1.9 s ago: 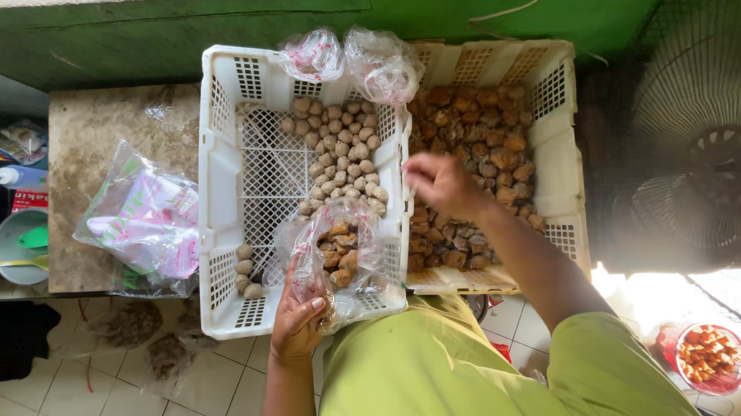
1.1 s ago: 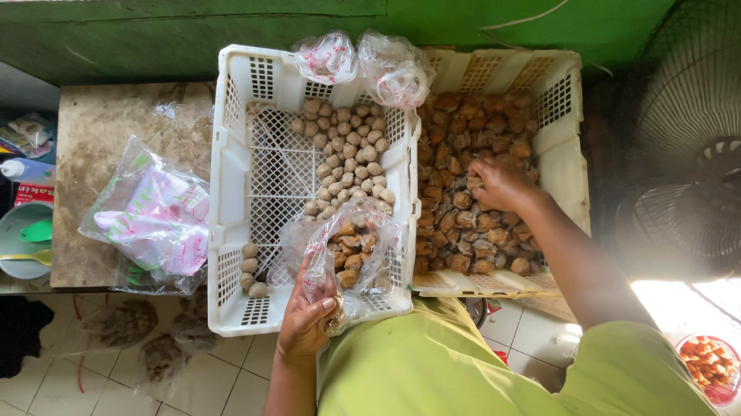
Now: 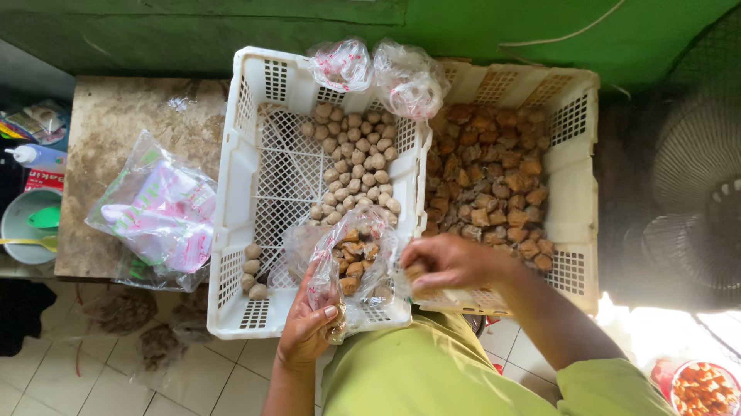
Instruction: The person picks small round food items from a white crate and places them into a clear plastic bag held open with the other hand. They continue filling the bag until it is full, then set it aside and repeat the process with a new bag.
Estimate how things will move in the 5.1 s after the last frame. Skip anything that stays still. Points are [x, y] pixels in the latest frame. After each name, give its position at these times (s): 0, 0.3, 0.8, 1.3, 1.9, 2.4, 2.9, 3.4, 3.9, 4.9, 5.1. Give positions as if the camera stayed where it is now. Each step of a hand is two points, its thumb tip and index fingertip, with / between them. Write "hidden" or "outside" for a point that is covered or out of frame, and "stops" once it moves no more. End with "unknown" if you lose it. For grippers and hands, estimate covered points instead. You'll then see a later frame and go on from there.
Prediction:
brown fried tofu piece: hidden hidden hidden hidden [467, 223] [368, 278] hidden hidden hidden hidden hidden
left hand: [330, 311]/[322, 258] [332, 312]/[323, 258] [328, 314]/[317, 260] [337, 307]/[327, 251] [342, 308]/[334, 248] [336, 310]/[330, 252] [333, 310]/[325, 252] [331, 313]/[325, 254] [334, 313]/[331, 254] [327, 315]/[320, 259] [326, 318]/[317, 264]
right hand: [417, 277]/[405, 261] [442, 170]/[445, 164] [414, 147]/[416, 131] [460, 190]/[458, 166] [475, 234]/[472, 207] [391, 296]/[386, 275] [477, 216]/[477, 206] [499, 231]/[489, 202] [469, 224]/[467, 206] [502, 206]/[506, 196] [545, 205]/[554, 194]

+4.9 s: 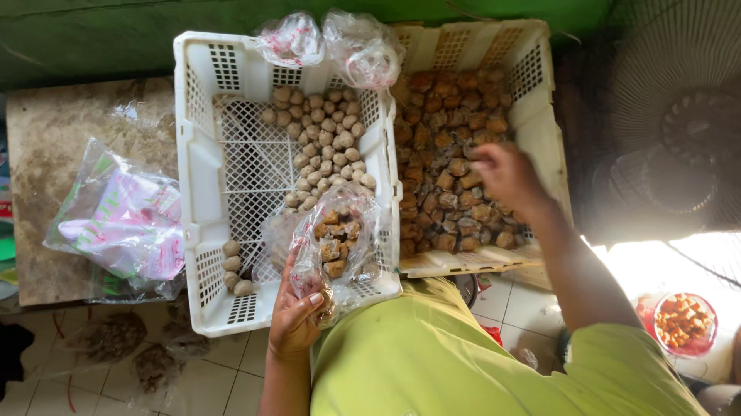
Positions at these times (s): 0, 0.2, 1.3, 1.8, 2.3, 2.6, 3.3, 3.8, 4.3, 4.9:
left hand: [314, 298]/[299, 245] [314, 301]/[298, 251] [322, 297]/[312, 237] [332, 293]/[321, 232] [330, 295]/[319, 235] [327, 298]/[317, 236] [327, 297]/[316, 238] [323, 295]/[310, 236] [318, 296]/[303, 242] [323, 296]/[313, 240]
right hand: [472, 166]/[474, 155] [513, 159]/[520, 148] [382, 256]/[374, 240] [511, 207]/[501, 194] [405, 248]/[412, 234] [485, 200]/[484, 187] [522, 207]/[508, 185] [457, 168]/[460, 151] [488, 153]/[506, 121] [483, 191]/[476, 163]

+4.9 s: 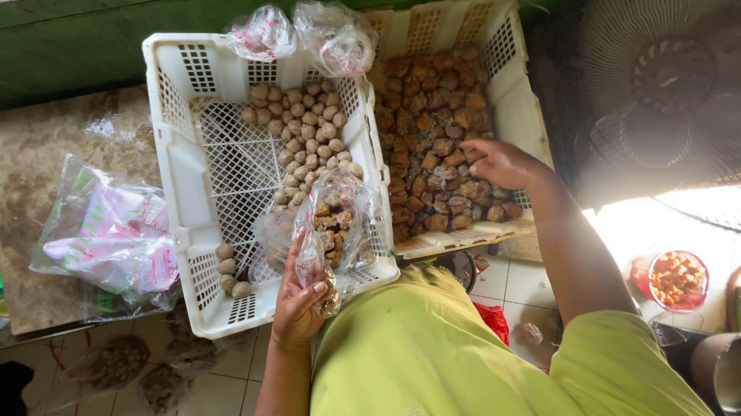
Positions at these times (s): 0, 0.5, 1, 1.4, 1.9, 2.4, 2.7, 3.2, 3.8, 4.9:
left hand: [320, 287]/[305, 234] [323, 287]/[308, 229] [321, 289]/[304, 233] [321, 288]/[305, 234] [321, 289]/[303, 232] [320, 286]/[302, 231] [319, 289]/[302, 234] [322, 289]/[308, 233] [322, 289]/[306, 232] [327, 273]/[309, 215]
right hand: [468, 168]/[458, 143] [452, 172]/[437, 160] [421, 212]/[414, 198] [529, 161]/[533, 151] [525, 159]/[532, 152] [479, 160]/[479, 134] [479, 164]/[480, 138] [468, 195]/[469, 176] [440, 170]/[443, 160] [491, 155]/[483, 146]

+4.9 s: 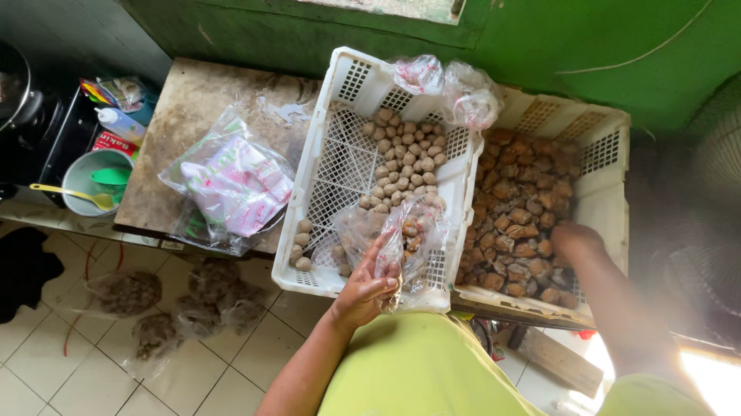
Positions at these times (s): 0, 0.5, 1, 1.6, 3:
clear plastic bag of fried pieces: [411, 243] [414, 245] [411, 247] [389, 231] [383, 226]
left hand: [393, 286]/[392, 232] [399, 282]/[393, 229] [390, 269]/[388, 234] [365, 236]/[354, 214] [355, 231]/[349, 209]
right hand: [564, 248]/[557, 238] [502, 263]/[498, 250] [448, 265]/[460, 244] [411, 235]/[412, 227] [405, 230]/[414, 220]

